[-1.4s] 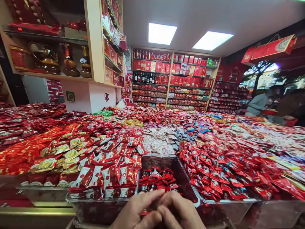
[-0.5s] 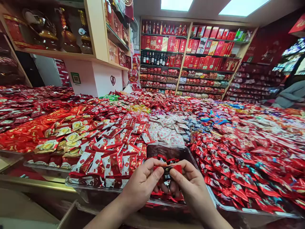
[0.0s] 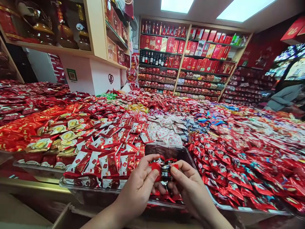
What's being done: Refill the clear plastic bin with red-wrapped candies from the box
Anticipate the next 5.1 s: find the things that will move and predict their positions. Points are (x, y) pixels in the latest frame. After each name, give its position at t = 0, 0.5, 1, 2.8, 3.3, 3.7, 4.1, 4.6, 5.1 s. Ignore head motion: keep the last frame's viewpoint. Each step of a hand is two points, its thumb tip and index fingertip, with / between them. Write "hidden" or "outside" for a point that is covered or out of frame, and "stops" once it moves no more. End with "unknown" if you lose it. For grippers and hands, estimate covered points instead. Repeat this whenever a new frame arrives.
red and black wrapped candy: hidden hidden hidden hidden hidden hidden (164, 200) (166, 200) (177, 168)
left hand: (159, 168)/(160, 158) (154, 164)/(154, 158) (171, 216)/(175, 207) (166, 204)/(173, 204) (168, 203)/(173, 203) (154, 224)/(174, 214) (158, 183)/(149, 201) (160, 196)/(154, 213) (158, 195)/(160, 211)
right hand: (172, 169)/(173, 171) (169, 186)/(164, 175) (175, 161)/(178, 163) unknown

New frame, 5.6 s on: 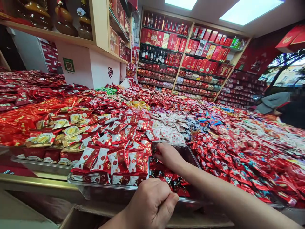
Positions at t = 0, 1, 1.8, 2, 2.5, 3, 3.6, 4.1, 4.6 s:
left hand: (174, 196)/(173, 209) (175, 200)/(174, 210) (175, 201)/(169, 210) (175, 202)/(171, 211) unknown
right hand: (156, 156)/(157, 152) (153, 167)/(155, 161) unknown

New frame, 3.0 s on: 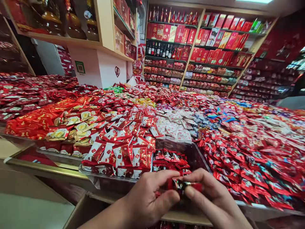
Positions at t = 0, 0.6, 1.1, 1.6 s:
left hand: (178, 197)/(183, 181) (172, 182)/(177, 189) (173, 189)/(171, 194) (178, 200)/(177, 205)
right hand: (187, 188)/(182, 186) (188, 190)/(186, 187) (188, 195)/(198, 191) (186, 196)/(183, 193)

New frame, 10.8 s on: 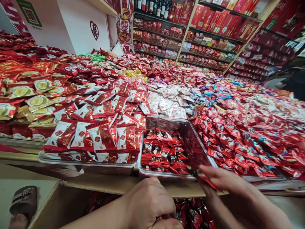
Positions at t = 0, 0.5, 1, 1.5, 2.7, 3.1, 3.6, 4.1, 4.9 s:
left hand: outside/(172, 223) (179, 228)/(167, 219) (178, 227)/(167, 218) (170, 216)/(160, 213) (171, 217)/(159, 214) (170, 216)/(160, 213) (171, 216)/(161, 215) (172, 217)/(161, 217) (170, 211)/(159, 212)

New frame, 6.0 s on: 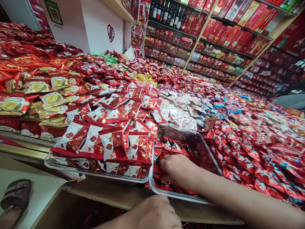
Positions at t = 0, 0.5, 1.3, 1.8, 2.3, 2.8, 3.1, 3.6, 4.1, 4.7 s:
right hand: (164, 179)/(167, 173) (166, 171)/(166, 170) (165, 177)/(166, 173) (177, 161)/(177, 163) (180, 170)/(179, 168) (175, 179)/(177, 170) (179, 166)/(179, 168) (192, 163)/(194, 169) (187, 152)/(187, 154) (172, 176)/(171, 168)

